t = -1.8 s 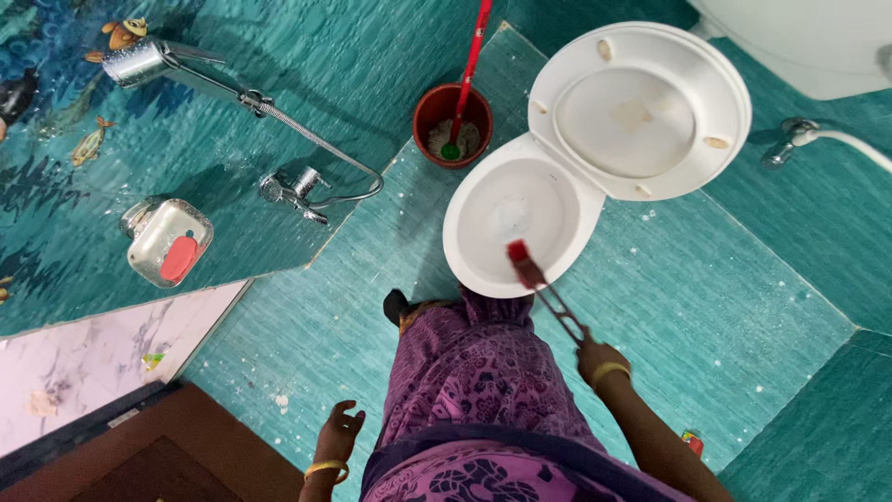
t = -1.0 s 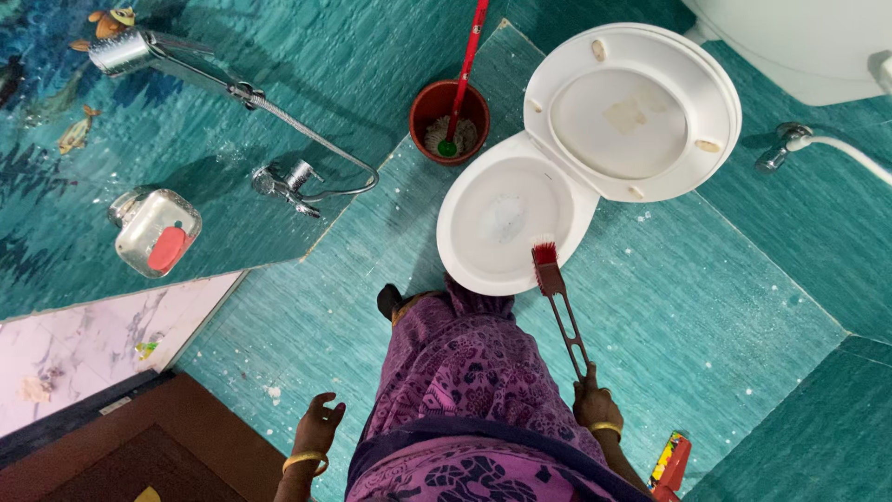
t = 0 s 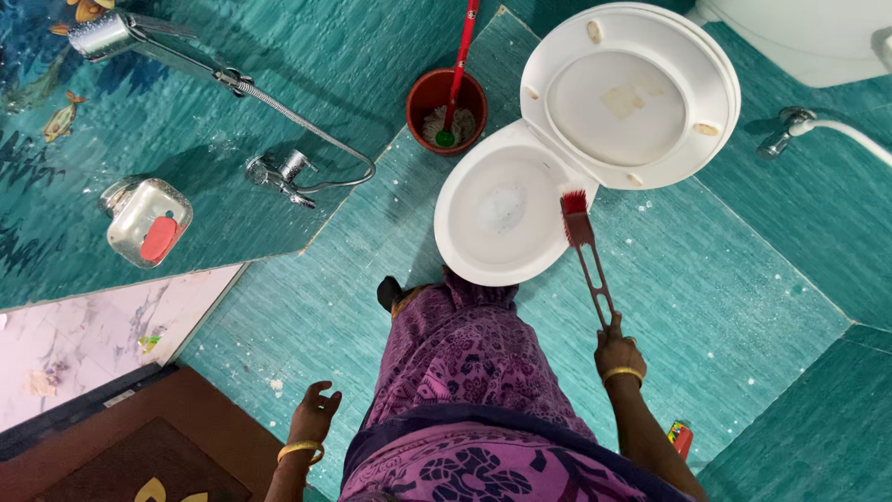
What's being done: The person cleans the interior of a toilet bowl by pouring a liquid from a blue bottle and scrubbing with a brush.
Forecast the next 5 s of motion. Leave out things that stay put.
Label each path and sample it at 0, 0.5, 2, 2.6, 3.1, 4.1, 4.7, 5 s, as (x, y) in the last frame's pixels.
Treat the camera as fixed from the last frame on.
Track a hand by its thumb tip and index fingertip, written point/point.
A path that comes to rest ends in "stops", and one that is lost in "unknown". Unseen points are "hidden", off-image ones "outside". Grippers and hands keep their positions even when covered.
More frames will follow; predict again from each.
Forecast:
red long-handled toilet brush: (585, 248) (525, 301) (474, 167) (485, 165) (485, 163) (456, 210) (473, 220) (468, 212)
left hand: (339, 394)/(327, 384) (344, 397)/(332, 386) (337, 420)/(324, 413) (330, 420)/(316, 414) (332, 420)/(319, 414) (343, 424)/(332, 418) (342, 444)/(329, 438) (345, 445)/(333, 438)
right hand: (600, 333)/(619, 312) (568, 379)/(576, 349) (520, 237)/(530, 213) (527, 235)/(537, 211) (521, 235)/(533, 212) (517, 262)/(517, 238) (521, 285)/(527, 260) (502, 278)/(513, 255)

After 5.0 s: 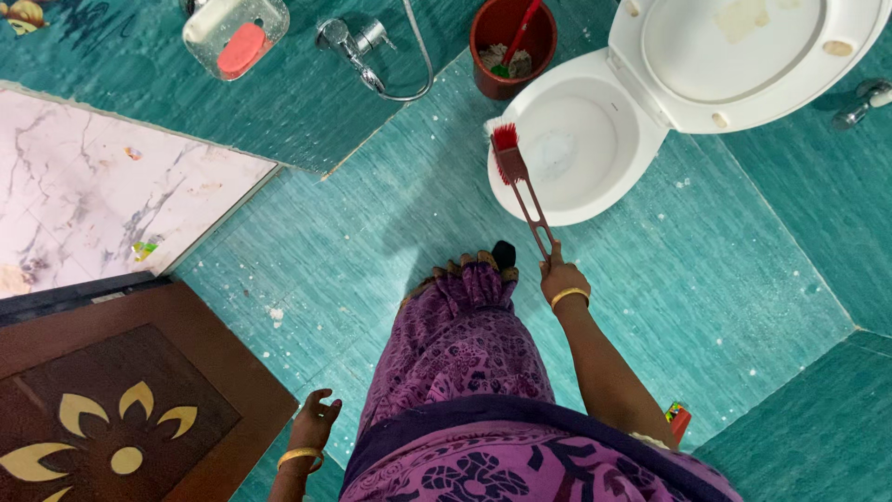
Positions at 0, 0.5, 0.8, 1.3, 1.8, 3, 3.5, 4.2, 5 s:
red long-handled toilet brush: (521, 184) (534, 233) (530, 221) (559, 254) (587, 263) (642, 251) (672, 206) (677, 198) (671, 215)
left hand: (340, 401)/(327, 392) (337, 402)/(325, 393) (338, 397)/(326, 388) (336, 394)/(323, 384) (340, 390)/(327, 379) (349, 390)/(337, 375) stops
right hand: (543, 264)/(559, 241) (556, 317)/(573, 294) (549, 305)/(566, 283) (573, 344)/(592, 323) (582, 353)/(606, 336) (603, 327)/(633, 321) (633, 284)/(660, 277) (634, 278)/(662, 271) (640, 261)/(630, 278)

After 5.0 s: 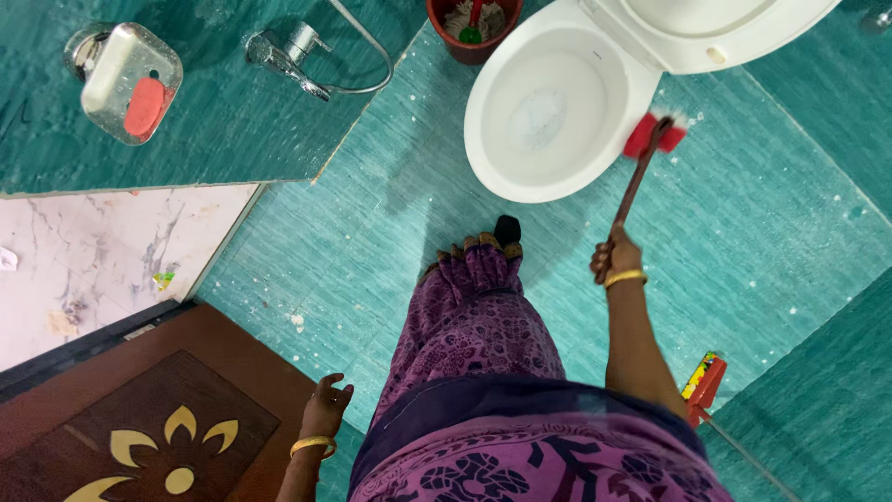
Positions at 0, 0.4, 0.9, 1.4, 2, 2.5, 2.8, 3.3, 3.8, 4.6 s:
red long-handled toilet brush: (643, 167) (616, 200) (587, 221) (599, 213) (581, 230) (502, 224) (483, 224) (466, 173) (442, 155) (446, 96)
left hand: (351, 388)/(339, 375) (352, 387)/(340, 376) (354, 385)/(343, 375) (348, 393)/(336, 383) (352, 395)/(340, 386) (356, 396)/(344, 389) (356, 396)/(345, 389) (371, 392)/(362, 390) (372, 381)/(364, 380) (376, 376)/(370, 376)
right hand: (617, 220)/(609, 238) (601, 246)/(592, 260) (585, 258)/(576, 273) (601, 242)/(590, 255) (584, 252)/(576, 262) (522, 258)/(520, 275) (539, 282)/(544, 262) (543, 185)/(527, 170) (501, 162)/(491, 149) (504, 108)/(506, 102)

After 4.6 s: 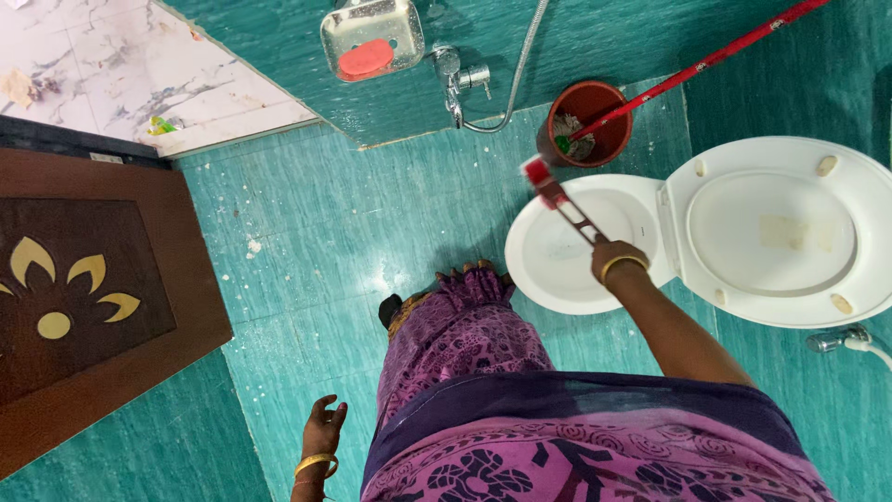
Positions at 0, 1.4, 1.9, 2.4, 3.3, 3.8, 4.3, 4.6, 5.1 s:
red long-handled toilet brush: (560, 201) (654, 189) (564, 204) (626, 183) (628, 182) (537, 230) (587, 189) (602, 190) (527, 258)
right hand: (604, 248)/(602, 240) (646, 241)/(654, 242) (585, 263)/(592, 249) (632, 236)/(640, 232) (640, 232)/(649, 231) (591, 269)/(584, 252) (619, 239)/(623, 233) (621, 240)/(626, 237) (588, 293)/(575, 275)

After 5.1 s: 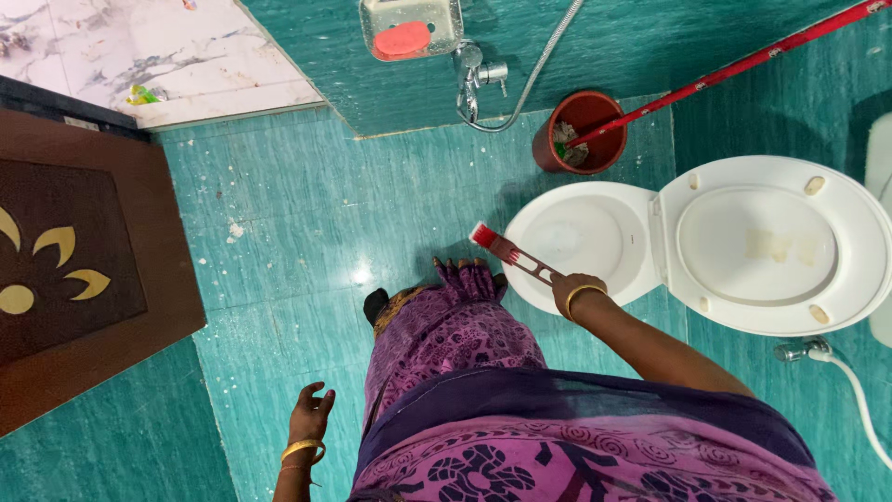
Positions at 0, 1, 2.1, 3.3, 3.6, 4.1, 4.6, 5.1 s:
red long-handled toilet brush: (514, 255) (519, 261) (526, 224) (600, 189) (639, 190) (567, 205) (648, 194) (567, 214)
right hand: (571, 293)/(559, 275) (577, 304)/(560, 280) (581, 268)/(572, 254) (626, 242)/(627, 233) (644, 241)/(649, 236) (602, 264)/(605, 241) (640, 242)/(649, 238) (597, 273)/(595, 254)

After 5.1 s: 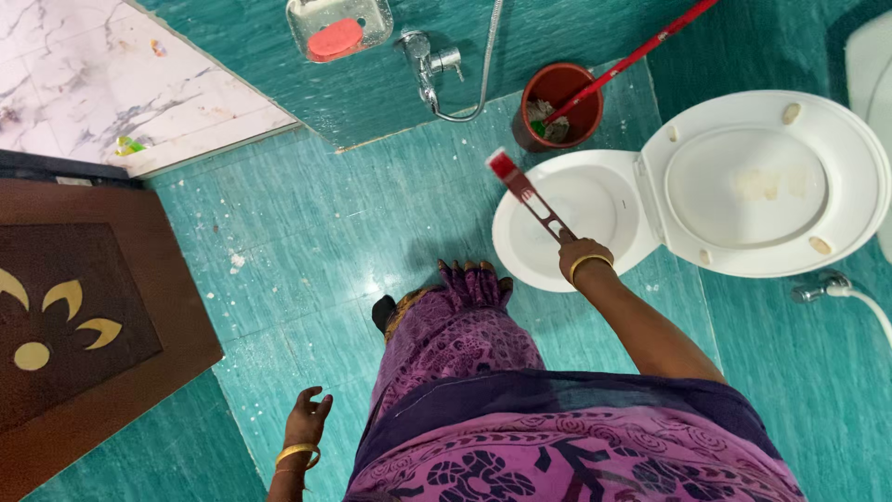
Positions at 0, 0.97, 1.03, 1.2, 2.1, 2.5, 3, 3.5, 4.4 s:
red long-handled toilet brush: (528, 197) (534, 243) (532, 251) (534, 280) (547, 313) (584, 363) (625, 333) (609, 332) (662, 321)
left hand: (333, 392)/(319, 384) (309, 394)/(294, 382) (308, 394)/(293, 382) (304, 391)/(290, 380) (298, 383)/(282, 371) (301, 379)/(284, 364) (298, 370)/(284, 354) (310, 374)/(298, 357) (348, 368)/(332, 354)
right hand: (568, 248)/(566, 231) (568, 308)/(567, 276) (569, 315)/(567, 282) (579, 344)/(573, 308) (575, 387)/(581, 361) (557, 432)/(553, 420) (600, 362)/(584, 368) (581, 374)/(569, 382) (630, 361)/(619, 371)

